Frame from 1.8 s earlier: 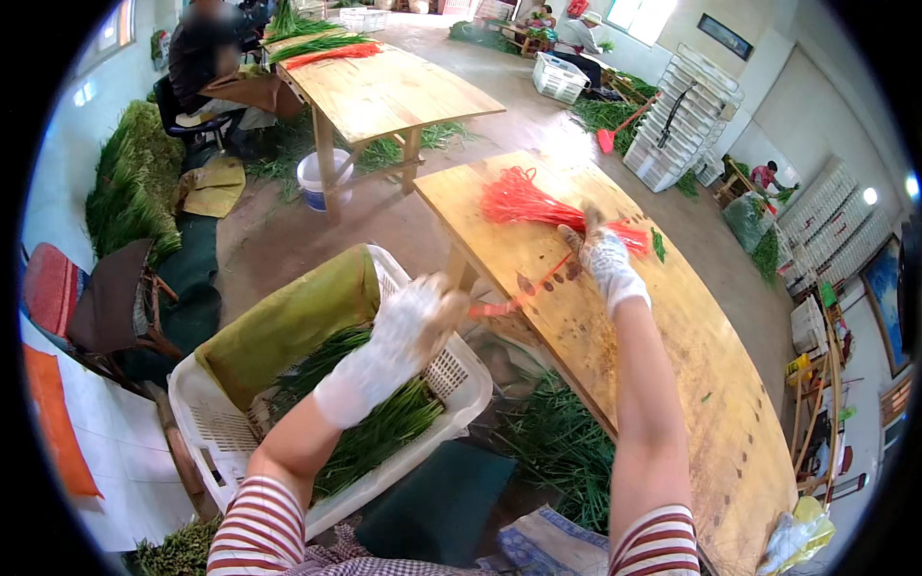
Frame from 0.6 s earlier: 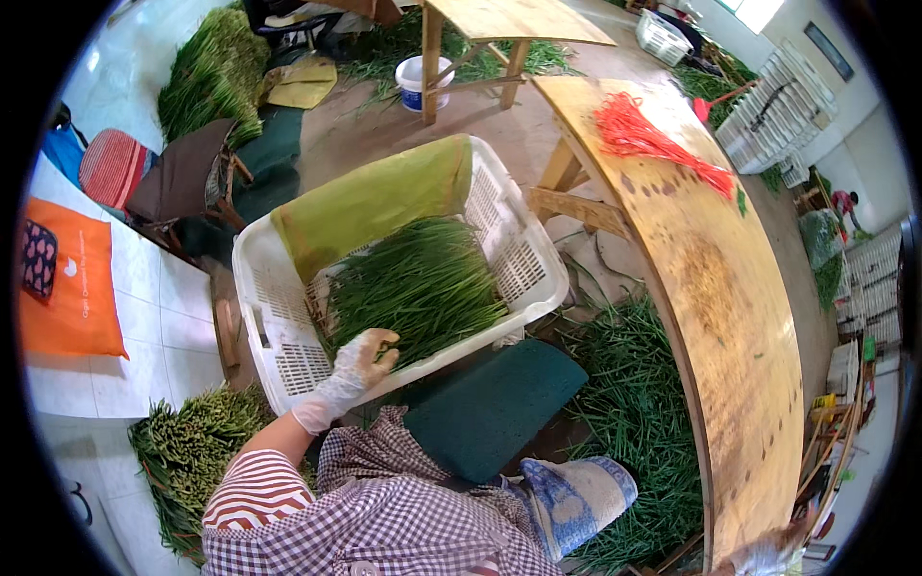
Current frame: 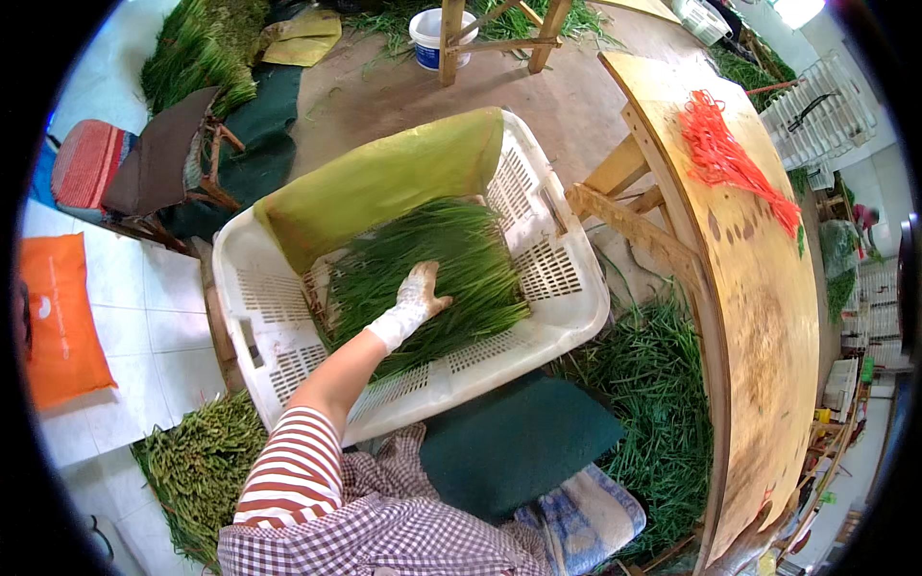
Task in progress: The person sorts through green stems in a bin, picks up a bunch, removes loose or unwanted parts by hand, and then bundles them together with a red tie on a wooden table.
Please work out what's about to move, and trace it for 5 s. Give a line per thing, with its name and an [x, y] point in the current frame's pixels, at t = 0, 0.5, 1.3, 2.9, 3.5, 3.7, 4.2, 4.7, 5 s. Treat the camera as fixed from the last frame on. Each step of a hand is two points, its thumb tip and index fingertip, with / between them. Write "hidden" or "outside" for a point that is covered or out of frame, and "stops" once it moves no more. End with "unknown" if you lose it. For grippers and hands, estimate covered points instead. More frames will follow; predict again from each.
bunch of green stems: hidden [436, 320] [444, 297] [882, 333] hidden [781, 487] [677, 439] [653, 446] [670, 472]
left hand: [450, 300]/[434, 261] [481, 333]/[485, 292] [466, 313]/[450, 281] unknown
right hand: [772, 504]/[797, 504] [645, 437]/[660, 409] [443, 295]/[488, 274] [818, 384]/[843, 327] [827, 452]/[845, 417] [717, 512]/[745, 487] [637, 478]/[678, 474] [633, 475]/[656, 465] [635, 554]/[706, 542]

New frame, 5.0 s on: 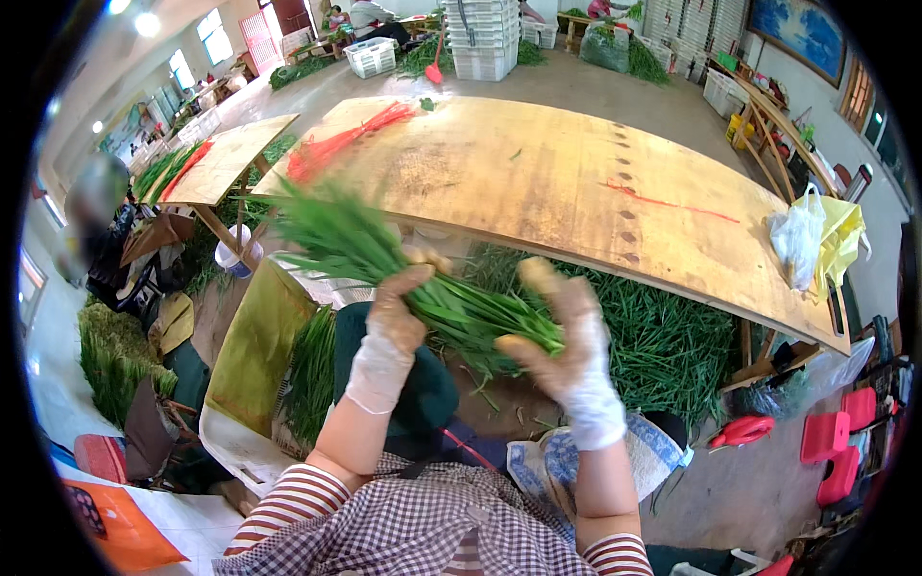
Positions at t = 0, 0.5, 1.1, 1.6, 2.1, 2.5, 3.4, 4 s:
bunch of green stems: [411, 281] [414, 286] [428, 284] [436, 292] [436, 300] [431, 290] [421, 290] [422, 279]
left hand: [440, 272]/[432, 257] [342, 253]/[354, 253] [346, 251]/[358, 257] [354, 255]/[366, 260] [351, 255]/[363, 262] [345, 260]/[356, 264] [335, 255]/[346, 261] [335, 250]/[346, 252]
right hand: [501, 350]/[538, 271] [577, 325]/[612, 276] [589, 331]/[587, 325] [530, 334]/[533, 317] [555, 349]/[553, 346] [515, 337]/[509, 321] [551, 330]/[553, 318] [531, 336]/[534, 320]

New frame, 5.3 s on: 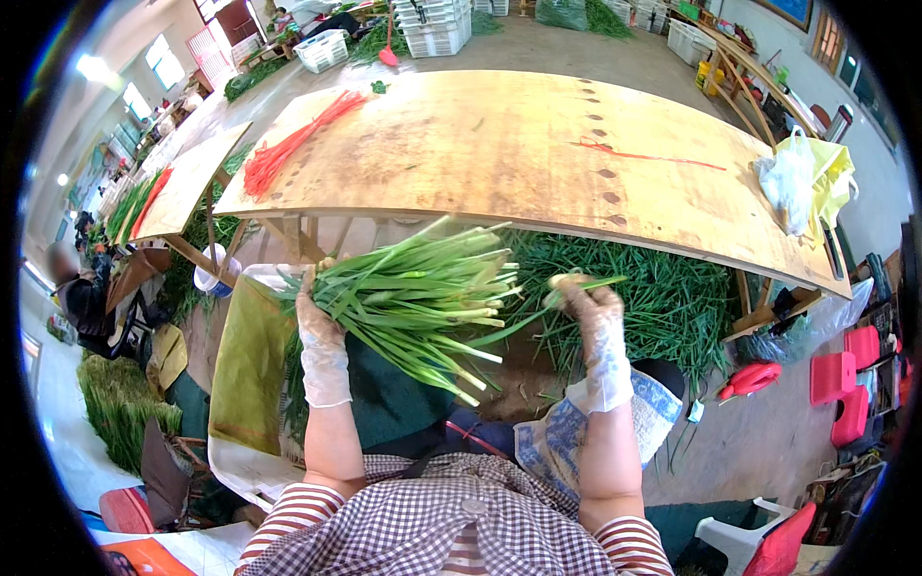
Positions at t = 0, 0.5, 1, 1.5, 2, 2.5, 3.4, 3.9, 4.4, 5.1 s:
left hand: [310, 265]/[324, 263] [305, 268]/[320, 267] [310, 259]/[323, 262] [307, 259]/[318, 265] [310, 266]/[321, 268] [304, 268]/[316, 272] [316, 265]/[325, 271] [300, 269]/[308, 273] [296, 269]/[307, 272] [312, 271]/[323, 277]
right hand: [555, 285]/[552, 279] [574, 276]/[576, 275] [497, 329]/[490, 315] [520, 312]/[508, 320] [541, 285]/[540, 273] [528, 310]/[528, 297] [496, 330]/[496, 315] [605, 308]/[602, 301] [495, 333]/[495, 320] [495, 332]/[500, 322]

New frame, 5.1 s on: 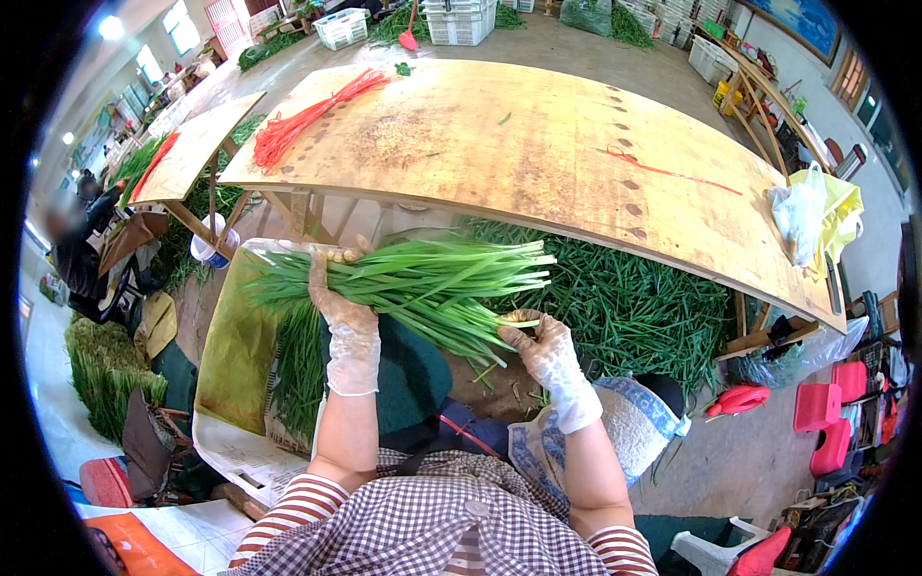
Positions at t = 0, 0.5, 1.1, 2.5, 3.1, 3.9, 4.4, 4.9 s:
bunch of green stems: [412, 288] [418, 293] [426, 299] [399, 286] [393, 296] [396, 318] [367, 310] [393, 318]
left hand: [320, 250]/[332, 258] [331, 250]/[343, 259] [347, 247]/[355, 257] [309, 253]/[319, 267] [307, 267]/[318, 281] [291, 272]/[305, 284] [263, 283]/[279, 290] [288, 274]/[298, 284]
right hand: [503, 329]/[508, 320] [557, 286]/[567, 269] [540, 306]/[541, 294] [597, 297]/[599, 290] [534, 336]/[527, 332] [525, 366]/[516, 358] [594, 305]/[588, 288] [525, 332]/[519, 321]

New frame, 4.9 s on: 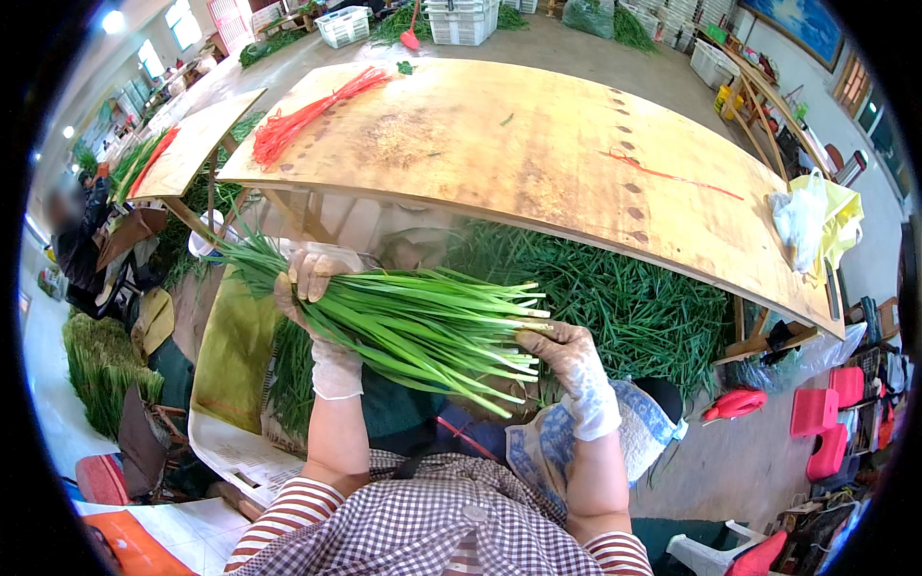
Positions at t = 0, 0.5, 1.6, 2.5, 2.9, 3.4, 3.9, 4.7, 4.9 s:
bunch of green stems: [392, 320] [372, 319] [388, 336] [397, 327] [402, 317] [411, 323] [401, 323] [395, 331] [397, 332]
left hand: [285, 273]/[296, 283] [262, 282]/[274, 291] [278, 294]/[289, 301] [298, 269]/[308, 284] [300, 267]/[313, 285] [319, 269]/[326, 279] [305, 270]/[313, 287] stops
right hand: [524, 335]/[518, 324] [581, 332]/[577, 321] [572, 321]/[553, 328] [519, 339]/[512, 332] [555, 318]/[565, 290] [532, 324]/[527, 311] [534, 331]/[532, 316] [532, 341]/[530, 319] [536, 331]/[532, 317]

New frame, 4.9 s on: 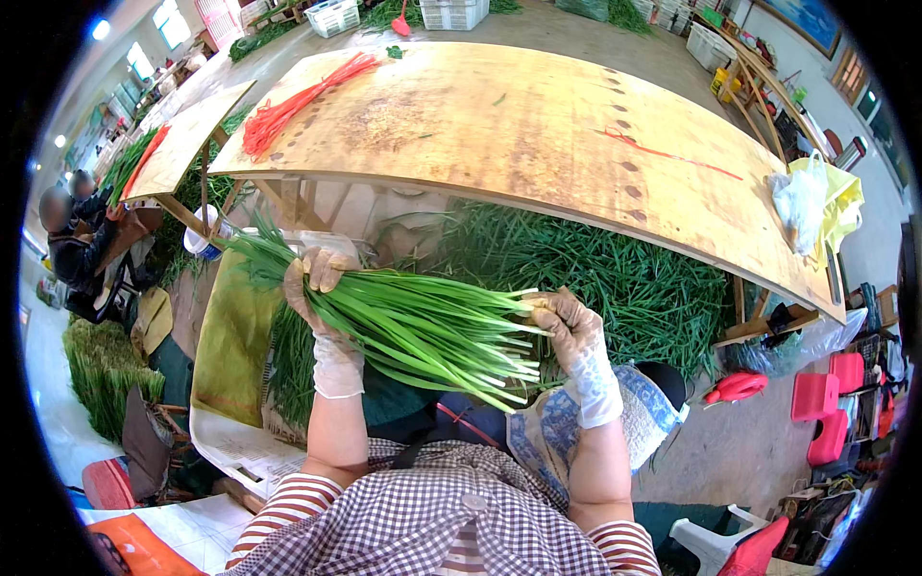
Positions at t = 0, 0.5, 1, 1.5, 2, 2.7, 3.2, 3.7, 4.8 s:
bunch of green stems: [392, 318] [397, 322] [385, 313] [399, 314] [410, 313] [405, 319] [402, 318] [386, 300] [389, 284]
left hand: [298, 261]/[306, 272] [301, 260]/[310, 275] [289, 255]/[295, 273] [307, 255]/[314, 274] [326, 251]/[332, 267] [326, 251]/[329, 268] [321, 252]/[325, 270] [292, 257]/[302, 273] [284, 258]/[300, 268]
right hand: [533, 313]/[529, 299] [514, 327]/[514, 312] [637, 295]/[647, 280] [536, 302]/[532, 297] [561, 289]/[550, 288] [534, 311]/[526, 300] [560, 299]/[551, 290] [559, 319]/[554, 297] [498, 338]/[502, 329]

